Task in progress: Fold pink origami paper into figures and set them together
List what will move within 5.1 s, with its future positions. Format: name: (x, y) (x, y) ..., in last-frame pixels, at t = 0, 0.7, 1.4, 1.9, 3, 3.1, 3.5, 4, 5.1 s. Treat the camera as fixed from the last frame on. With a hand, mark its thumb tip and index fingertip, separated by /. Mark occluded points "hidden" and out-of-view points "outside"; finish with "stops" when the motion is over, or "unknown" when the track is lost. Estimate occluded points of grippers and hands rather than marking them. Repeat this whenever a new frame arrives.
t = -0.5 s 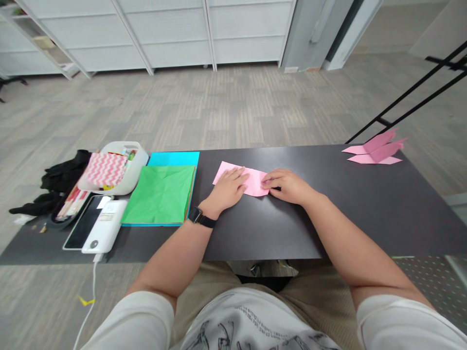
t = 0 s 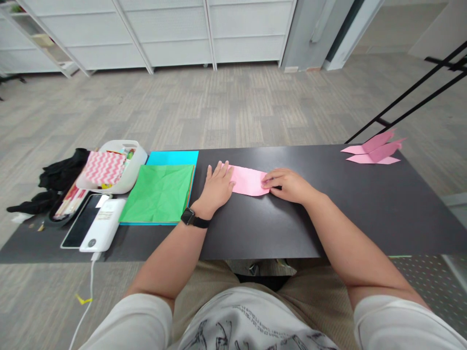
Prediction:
left hand: (233, 182)/(236, 168) (248, 197)/(252, 197) (249, 193)/(252, 195) (245, 195)/(255, 181) (247, 193)/(256, 193) (247, 193)/(256, 192) (249, 193)/(255, 191) (251, 195)/(256, 190) (248, 191)/(251, 181)
right hand: (270, 188)/(262, 191) (270, 182)/(269, 185) (264, 176)/(263, 177) (263, 177)/(261, 176) (261, 177)/(259, 172) (261, 176)/(259, 172) (260, 176)/(259, 172) (260, 176)/(259, 172) (258, 193)/(251, 191)

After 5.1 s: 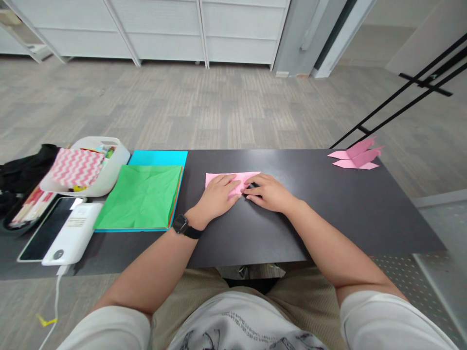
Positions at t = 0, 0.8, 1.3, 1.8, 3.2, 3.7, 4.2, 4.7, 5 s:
pink origami paper sheet: (233, 182) (233, 182) (233, 182) (232, 182) (235, 178) (239, 176) (239, 182) (245, 186) (246, 186)
left hand: (238, 194)/(242, 184) (239, 195)/(242, 184) (238, 195)/(245, 184) (238, 197)/(247, 191) (235, 185)/(236, 187) (222, 168)/(217, 170) (226, 175)/(216, 162) (234, 191)/(241, 184) (242, 207)/(247, 192)
right hand: (248, 196)/(242, 194) (256, 186)/(249, 182) (262, 180)/(256, 176) (261, 181)/(255, 176) (256, 181)/(253, 183) (264, 176)/(250, 179) (257, 180)/(255, 178) (261, 182)/(253, 181) (263, 180)/(255, 181)

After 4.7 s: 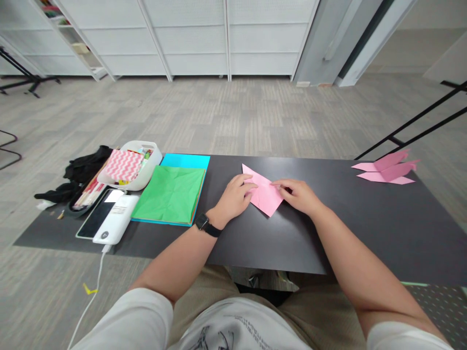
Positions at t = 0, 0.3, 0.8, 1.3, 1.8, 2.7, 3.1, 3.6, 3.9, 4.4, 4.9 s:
left hand: (252, 195)/(259, 189) (259, 211)/(264, 197) (258, 197)/(259, 199) (259, 205)/(261, 193) (258, 201)/(260, 200) (257, 202)/(264, 194) (259, 201)/(265, 190) (260, 201)/(266, 191) (257, 197)/(265, 190) (258, 199)/(266, 189) (260, 202)/(266, 190)
right hand: (279, 188)/(270, 187) (281, 187)/(272, 187) (279, 186)/(273, 187) (273, 197)/(273, 199) (275, 191)/(275, 193) (271, 186)/(265, 184) (272, 185)/(265, 184) (276, 185)/(269, 181) (269, 197)/(263, 200) (267, 208)/(262, 207) (283, 191)/(280, 194)

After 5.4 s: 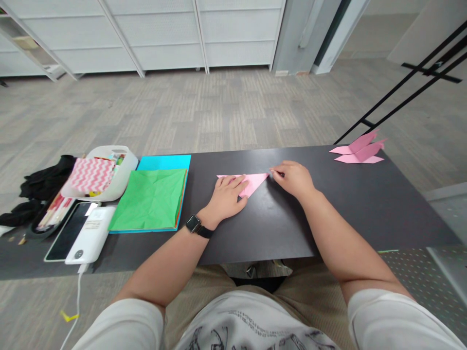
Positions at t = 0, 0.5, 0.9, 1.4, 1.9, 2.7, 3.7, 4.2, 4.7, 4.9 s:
pink origami paper sheet: (247, 183) (248, 182) (247, 183) (247, 184) (246, 176) (251, 180) (252, 177) (255, 167) (242, 178) (244, 177)
left hand: (246, 197)/(251, 184) (246, 197)/(250, 183) (245, 197)/(248, 180) (246, 200)/(248, 181) (237, 186)/(225, 167) (239, 185)/(240, 185) (234, 180)/(234, 183) (241, 180)/(231, 164) (228, 170)/(241, 173) (231, 171)/(242, 176)
right hand: (272, 174)/(269, 176) (260, 190)/(256, 192) (273, 174)/(271, 176) (254, 187)/(251, 176) (261, 175)/(263, 177) (258, 181)/(256, 177) (265, 179)/(264, 181) (266, 173)/(262, 174) (254, 182)/(248, 179) (253, 182)/(247, 176)

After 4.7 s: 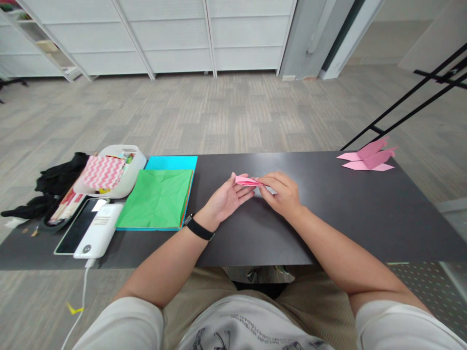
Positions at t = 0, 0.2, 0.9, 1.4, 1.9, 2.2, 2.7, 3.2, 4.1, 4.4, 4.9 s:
pink origami paper sheet: (248, 181) (250, 180) (251, 183) (254, 185) (256, 186) (258, 191) (259, 194) (261, 198) (257, 195) (256, 192) (259, 199)
left hand: (235, 172)/(247, 176) (237, 174)/(248, 179) (237, 175)/(249, 179) (237, 173)/(246, 178) (241, 177)/(246, 179) (244, 180)/(249, 181) (245, 181)/(254, 186) (248, 185)/(256, 190) (248, 189)/(253, 184) (243, 187)/(246, 183) (244, 186)/(241, 189)
right hand: (260, 185)/(254, 183) (259, 185)/(253, 179) (260, 183)/(254, 178) (260, 189)/(256, 178) (262, 187)/(256, 174) (266, 185)/(256, 179) (266, 188)/(258, 171) (260, 189)/(266, 157) (262, 197)/(259, 179) (276, 189)/(266, 180) (272, 188)/(268, 188)

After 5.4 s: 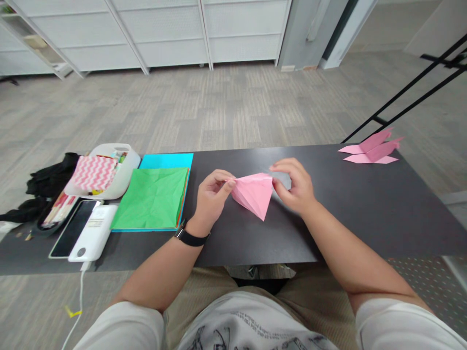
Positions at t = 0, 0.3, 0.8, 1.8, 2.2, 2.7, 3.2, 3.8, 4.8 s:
left hand: (234, 180)/(231, 184) (237, 187)/(235, 188) (244, 188)/(242, 187) (239, 183)/(244, 180) (248, 197)/(251, 179) (250, 199)/(253, 180) (251, 195)/(252, 176) (233, 195)/(239, 184) (253, 210)/(254, 185)
right hand: (275, 179)/(268, 173) (265, 194)/(257, 176) (263, 184)/(260, 186) (252, 189)/(248, 178) (253, 190)/(249, 177) (267, 193)/(263, 193) (253, 189)/(248, 175) (252, 190)/(249, 176) (253, 198)/(249, 175)

